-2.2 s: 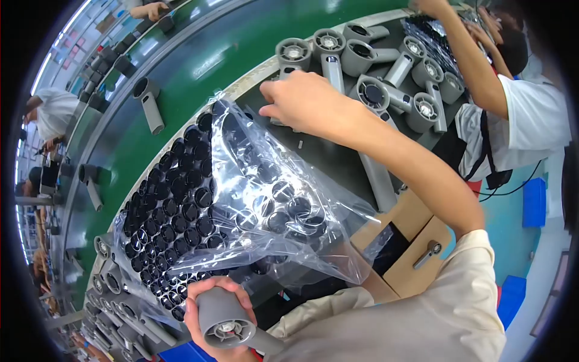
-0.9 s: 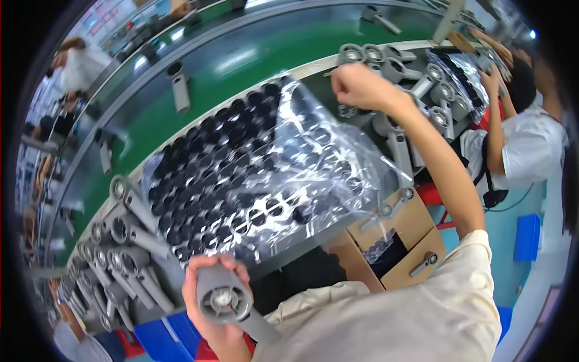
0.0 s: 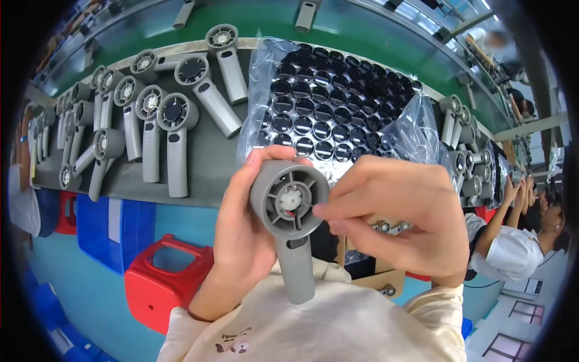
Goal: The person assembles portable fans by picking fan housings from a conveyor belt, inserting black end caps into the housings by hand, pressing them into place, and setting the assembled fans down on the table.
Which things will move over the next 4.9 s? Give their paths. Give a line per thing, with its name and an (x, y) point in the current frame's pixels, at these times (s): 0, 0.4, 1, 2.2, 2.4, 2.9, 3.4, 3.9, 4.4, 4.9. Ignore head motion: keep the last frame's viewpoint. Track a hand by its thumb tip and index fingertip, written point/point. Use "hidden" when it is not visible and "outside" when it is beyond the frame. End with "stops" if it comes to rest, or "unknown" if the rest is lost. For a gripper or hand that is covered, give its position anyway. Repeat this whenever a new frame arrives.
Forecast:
gray handheld fan housing: (291, 217) (268, 216) (282, 224) (274, 213) (275, 205) (314, 214) (339, 230) (339, 229) (341, 225) (333, 224)
round black end cap: (304, 147) (304, 147) (304, 147) (304, 147) (306, 145) (383, 193) (399, 231) (391, 228) (386, 223) (362, 214)
small gray plastic clip: (314, 212) (280, 216) hidden hidden hidden hidden hidden hidden hidden hidden
left hand: (247, 154)/(289, 152) (217, 155)/(260, 149) (249, 170)/(283, 169) (253, 157)/(274, 142) (254, 151)/(275, 139) (256, 152)/(306, 146) (260, 171)/(331, 158) (242, 191)/(328, 160) (237, 186)/(314, 157) (270, 176)/(332, 169)
right hand: (346, 223)/(332, 208) (311, 220)/(304, 211) (320, 239)/(324, 228) (314, 159)/(313, 142) (317, 158)/(320, 143) (367, 227)/(387, 176) (386, 268)/(415, 207) (371, 267)/(407, 213) (355, 251)/(381, 231) (366, 241)/(360, 225)

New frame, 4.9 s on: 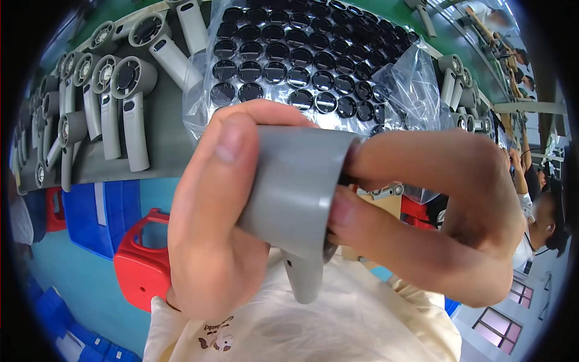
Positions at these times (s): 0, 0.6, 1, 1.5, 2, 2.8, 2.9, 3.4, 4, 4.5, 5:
gray handheld fan housing: (297, 199) (283, 172) (320, 175) (323, 163) (328, 176) (318, 147) (312, 143) (274, 157) (308, 140) (329, 162) (330, 177)
round black end cap: (340, 180) (302, 165) (350, 253) (348, 240) (359, 271) (306, 255) (301, 253) (277, 243) (321, 141) hidden hidden
left hand: (187, 128)/(294, 109) (186, 93)/(287, 65) (355, 314)/(277, 106) (362, 298)/(287, 88) (364, 320)/(261, 56) (427, 336)/(412, 112) (411, 318)/(412, 112) (267, 344)/(188, 81) (340, 184)/(299, 58) (375, 254)/(355, 74) (368, 290)/(387, 97)
right hand: (353, 222)/(340, 202) (311, 197)/(338, 77) (347, 315)/(434, 116) (352, 288)/(413, 119) (356, 347)/(465, 116) (352, 329)/(476, 119) (337, 322)/(470, 107) (288, 277)/(421, 91) (348, 169)/(357, 68) (457, 254)/(386, 75) (397, 324)/(406, 112)

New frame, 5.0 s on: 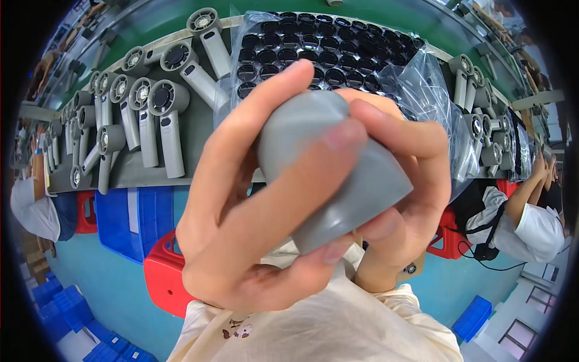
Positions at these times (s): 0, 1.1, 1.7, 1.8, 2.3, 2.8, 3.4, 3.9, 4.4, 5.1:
gray handheld fan housing: (335, 176) (224, 134) (326, 10) outside outside outside stops
gray handheld fan housing: (210, 39) (210, 39) (210, 39) (210, 39) (210, 39) (203, 29) (143, 7) (322, 129) (303, 152) (299, 169)
round black end cap: hidden (226, 154) outside outside outside outside outside outside hidden hidden
small gray plastic clip: hidden hidden hidden hidden hidden hidden hidden hidden (438, 92) (376, 128)
left hand: (337, 246)/(311, 100) (278, 160)/(241, 88) (178, 79)/(163, 52) (175, 91)/(166, 71) (196, 25)/(184, 10) (210, 28)/(202, 8) outside (377, 153)/(296, 34) (324, 173)/(279, 67) (313, 177)/(297, 91)
right hand: (364, 282)/(358, 108) (318, 182)/(351, 63) (343, 13)/(368, 14) outside outside (467, 104)/(466, 98) (452, 93)/(451, 92) (452, 92)/(450, 87) (446, 79)/(441, 65) (353, 174)/(328, 142)

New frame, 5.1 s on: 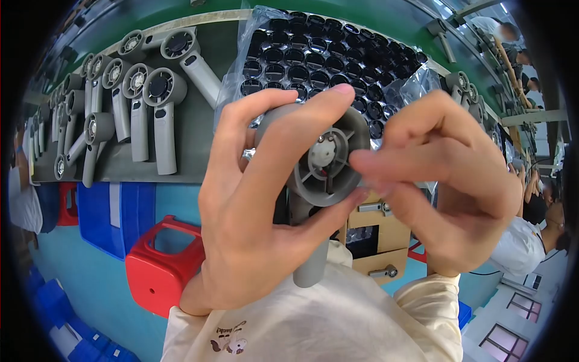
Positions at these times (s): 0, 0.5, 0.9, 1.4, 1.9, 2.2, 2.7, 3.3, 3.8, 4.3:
gray handheld fan housing: (315, 176) (311, 187) (314, 171) (302, 189) (290, 180) (300, 172) (313, 182) (324, 194) stops
round black end cap: hidden hidden hidden (397, 131) (397, 131) (378, 133) (388, 166) (389, 198) (381, 205) (382, 205)
small gray plastic clip: (397, 144) (330, 182) hidden hidden hidden hidden hidden hidden hidden hidden
left hand: (330, 186)/(335, 100) (333, 189)/(338, 110) (342, 191)/(346, 125) (344, 202)/(305, 128) (330, 187)/(282, 121) (335, 182)/(306, 117) (266, 137)/(306, 113) (268, 190)/(300, 119) (294, 235)/(315, 121) (299, 230)/(332, 129)
right hand: (379, 189)/(368, 159) (341, 192)/(344, 180) (369, 188)/(383, 171) (393, 155)/(407, 147) (379, 139)/(393, 125) (382, 134)/(394, 130) (377, 191)/(406, 155) (368, 249)/(408, 169) (353, 249)/(394, 187) (351, 222)/(369, 196)

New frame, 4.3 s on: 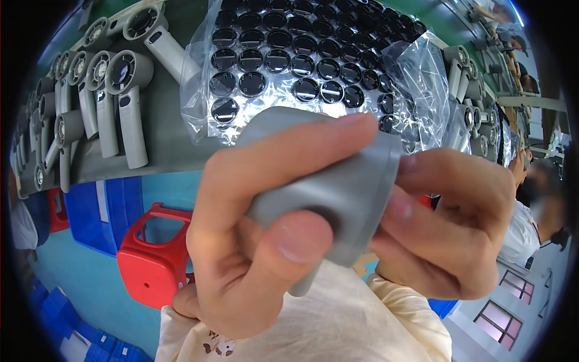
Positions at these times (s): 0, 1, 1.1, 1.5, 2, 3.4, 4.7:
gray handheld fan housing: (321, 195) (315, 190) (322, 193) (318, 192) (309, 178) (321, 190) (458, 159)
round black end cap: (395, 206) (396, 205) (400, 209) (398, 216) hidden (363, 181) (452, 226)
left hand: (278, 278)/(328, 98) (174, 252)/(244, 84) (151, 251)/(212, 90) (201, 276)/(232, 95) (248, 229)/(304, 106) (210, 196)/(274, 108) (434, 260)/(374, 7)
right hand: (354, 229)/(384, 203) (363, 236)/(439, 202) (360, 236)/(436, 201) (349, 223)/(396, 223) (332, 211)/(337, 186) (336, 220)/(373, 160) (413, 238)/(490, 82)

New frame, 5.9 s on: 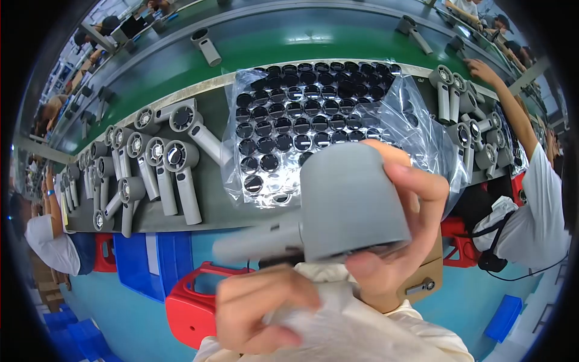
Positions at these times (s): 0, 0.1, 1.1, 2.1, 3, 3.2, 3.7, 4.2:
gray handheld fan housing: (339, 210) (328, 206) (356, 173) (275, 177) (320, 164) (323, 173) (317, 145) (352, 185)
round black end cap: (371, 251) hidden hidden (277, 192) (294, 208) (303, 228) (308, 179) hidden
left hand: (314, 352)/(318, 279) (346, 307)/(312, 221) (306, 298)/(277, 191) (266, 192)/(253, 133) (266, 214)/(228, 152) (290, 243)/(217, 129) (299, 188)/(279, 136) (380, 282)/(290, 144)
right hand: (327, 284)/(398, 160) (326, 288)/(395, 163) (338, 271)/(410, 112) (286, 206)/(300, 127) (286, 239)/(328, 124) (290, 255)/(334, 135) (319, 199)/(334, 130) (337, 243)/(342, 130)

